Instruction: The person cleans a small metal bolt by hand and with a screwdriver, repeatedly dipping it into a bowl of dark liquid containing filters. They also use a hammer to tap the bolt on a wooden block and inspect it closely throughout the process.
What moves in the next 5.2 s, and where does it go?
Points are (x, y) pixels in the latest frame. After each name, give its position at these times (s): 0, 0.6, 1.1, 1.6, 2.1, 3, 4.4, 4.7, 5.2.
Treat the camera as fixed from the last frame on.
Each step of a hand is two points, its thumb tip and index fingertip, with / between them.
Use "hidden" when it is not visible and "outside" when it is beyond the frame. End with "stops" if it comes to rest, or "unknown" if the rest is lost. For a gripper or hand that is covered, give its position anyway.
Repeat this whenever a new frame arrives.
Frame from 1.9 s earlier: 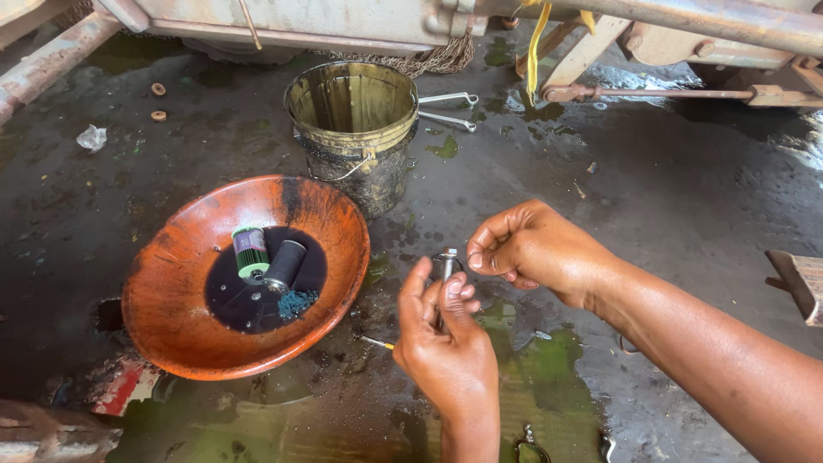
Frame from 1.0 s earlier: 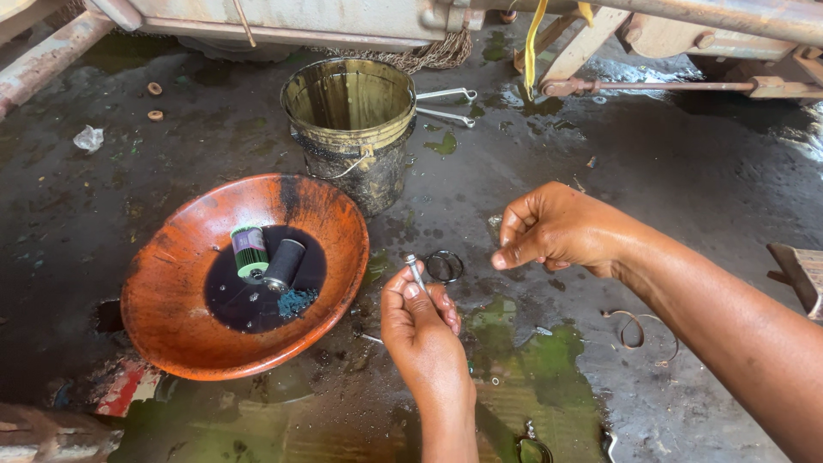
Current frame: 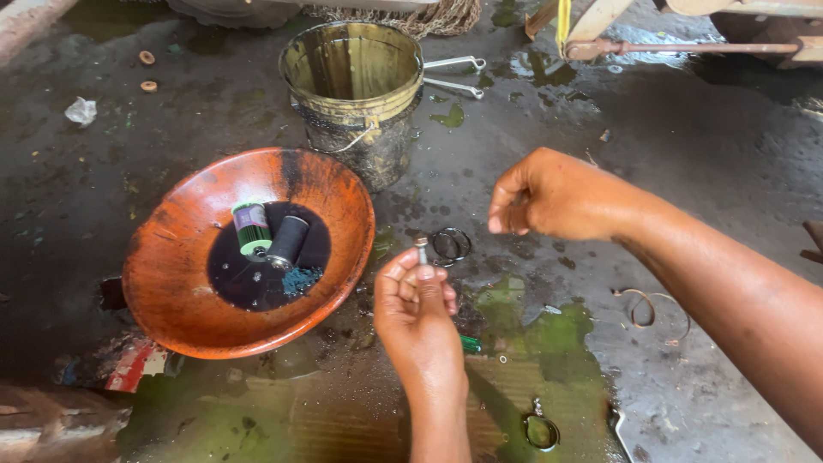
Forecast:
small silver bolt: (423, 255) (445, 249) (450, 250) (423, 260) (440, 258) (443, 257) (450, 252) (449, 247) (449, 245)
left hand: (430, 268)/(420, 253) (455, 262)/(446, 249) (451, 265)/(446, 248) (444, 270)/(421, 249) (465, 271)/(441, 255) (464, 271)/(444, 253) (466, 270)/(454, 253) (461, 266)/(447, 250) (457, 263)/(454, 243)
right hand: (502, 227)/(491, 223) (453, 249)/(448, 249) (467, 242)/(466, 247) (477, 237)/(479, 252) (449, 247)/(442, 247) (466, 242)/(468, 248) (462, 239)/(462, 240) (464, 235)/(463, 237) (469, 234)/(476, 237)

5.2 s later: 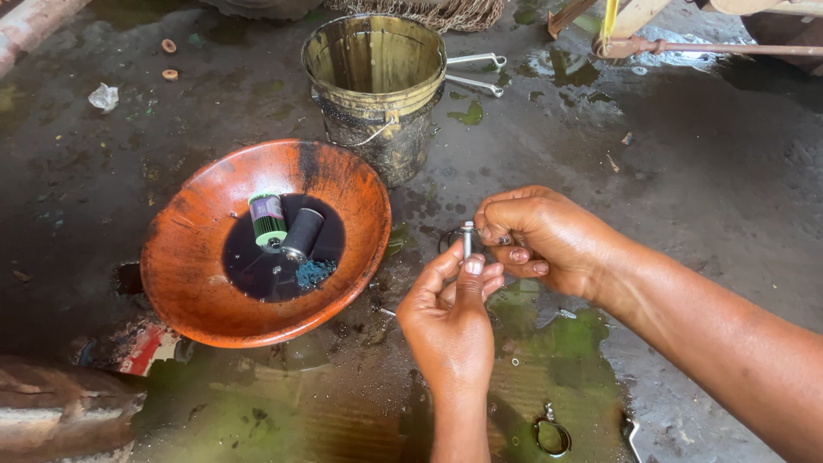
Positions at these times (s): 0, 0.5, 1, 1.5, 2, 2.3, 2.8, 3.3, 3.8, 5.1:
small silver bolt: (468, 240) (449, 243) (438, 244) (393, 255) (311, 281) (317, 282) (238, 316) (271, 317) (304, 303) (395, 226)
yellow screwdriver with green handle: (388, 313) (388, 313) (388, 313) (388, 313) (388, 313) (388, 313) (358, 304) (341, 212) (246, 252) (356, 223)
left hand: (476, 259)/(472, 239) (454, 263)/(453, 245) (439, 261)/(443, 243) (399, 270)/(402, 256) (314, 290)/(315, 274) (329, 285)/(317, 280) (238, 319)/(247, 315) (270, 315)/(284, 316) (305, 302)/(312, 298) (391, 232)/(402, 225)
right hand: (488, 230)/(495, 233) (497, 235)/(504, 241) (506, 211)/(518, 228) (473, 253)/(471, 251) (481, 317)/(490, 315) (448, 334)/(450, 321) (435, 320)/(442, 309) (444, 217)/(452, 211) (372, 235)/(359, 233) (513, 226)/(511, 226)

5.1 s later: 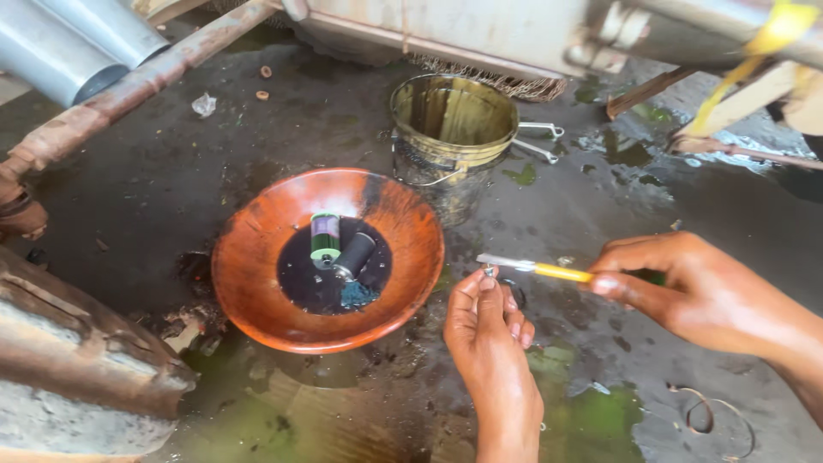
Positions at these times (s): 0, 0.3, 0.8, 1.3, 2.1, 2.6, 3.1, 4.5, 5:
small silver bolt: (490, 273) (533, 279) (558, 283) (544, 282) (519, 276) (517, 278) (517, 279) outside outside
yellow screwdriver with green handle: (572, 274) (673, 294) (693, 322) (636, 316) (592, 306) (593, 308) (600, 306) outside outside
left hand: (486, 278)/(495, 273) (538, 292)/(537, 276) (573, 301)/(560, 266) (553, 297)/(542, 270) (530, 288)/(516, 263) (530, 291)/(523, 265) (523, 289)/(531, 266) outside outside
right hand: (597, 292)/(592, 291) (679, 302)/(659, 278) (684, 341)/(652, 288) (679, 350)/(619, 299) (634, 332)/(588, 286) (648, 345)/(597, 291) (646, 343)/(595, 288) outside outside

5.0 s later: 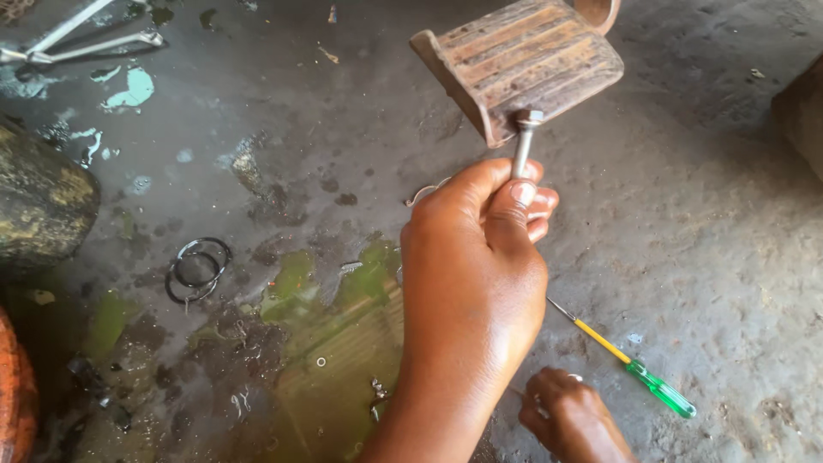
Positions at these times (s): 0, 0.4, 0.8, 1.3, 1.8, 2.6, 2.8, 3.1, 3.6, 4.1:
silver ring spanner: (540, 412) (641, 272) (728, 186) (679, 172) (620, 190) (554, 197) (563, 187) (610, 178) (572, 186) (583, 182)
left hand: (523, 175)/(542, 165) (514, 181)/(531, 189) (506, 190)/(522, 224) (508, 208)/(527, 209) (496, 195)/(519, 225) (517, 174)/(517, 153) (519, 182)/(516, 184) (518, 164)/(531, 176) (531, 181)/(546, 211) (517, 190)/(541, 204)
right hand: (525, 407)/(533, 395) (658, 321)/(637, 296) (738, 186)/(683, 214) (653, 219)/(631, 242) (642, 194)/(596, 239) (581, 214)/(562, 262) (597, 215)/(570, 264) (649, 203)/(603, 263) (636, 240)/(606, 288) (645, 201)/(596, 249)

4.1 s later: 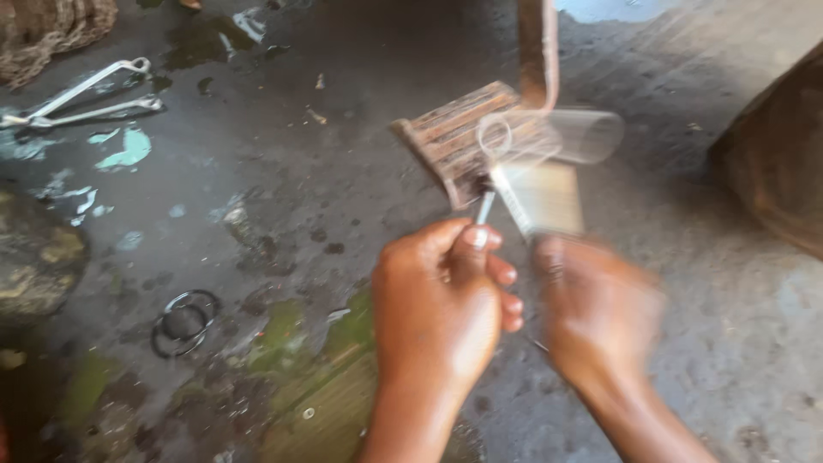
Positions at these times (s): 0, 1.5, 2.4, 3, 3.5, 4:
small silver bolt: (486, 203) (546, 250) outside outside outside outside
yellow screwdriver with green handle: (536, 389) (536, 389) (304, 256) outside outside outside
silver ring spanner: (530, 225) (492, 424) stops
left hand: (479, 233)/(501, 244) (529, 270)/(553, 229) outside outside outside outside
right hand: (583, 239)/(550, 282) (576, 392)/(586, 376) (403, 268)/(386, 215) (177, 409)/(123, 369) (160, 440)/(114, 382) (165, 456)/(134, 394)

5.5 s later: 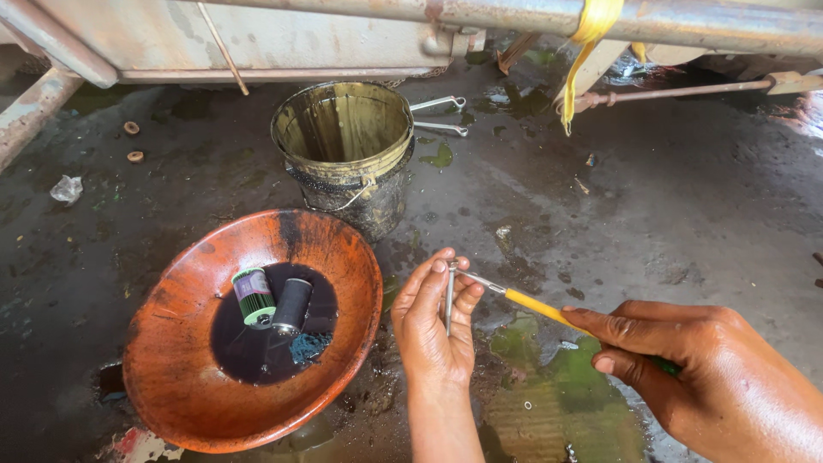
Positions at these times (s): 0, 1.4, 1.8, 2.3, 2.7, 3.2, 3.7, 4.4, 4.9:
small silver bolt: (450, 296) (452, 280) (455, 279) (455, 278) (448, 301) (447, 293) (453, 295) (454, 275) (459, 271)
yellow screwdriver with green handle: (566, 319) (569, 340) (561, 336) (549, 326) (557, 336) (564, 335) (572, 327) (555, 313) (555, 309)
left hand: (440, 265)/(448, 253) (444, 276)/(450, 267) (445, 276)/(452, 266) (449, 274)/(453, 266) (445, 284)/(452, 270) (448, 278)/(448, 264) (443, 278)/(459, 257) (450, 271)/(458, 255) (453, 270)/(459, 252)
right hand: (603, 367)/(566, 318) (597, 380)/(569, 340) (597, 383)/(567, 334) (606, 386)/(560, 331) (585, 380)/(552, 327) (596, 371)/(570, 340) (594, 365)/(570, 330) (598, 366)/(562, 319) (611, 362)/(565, 320)

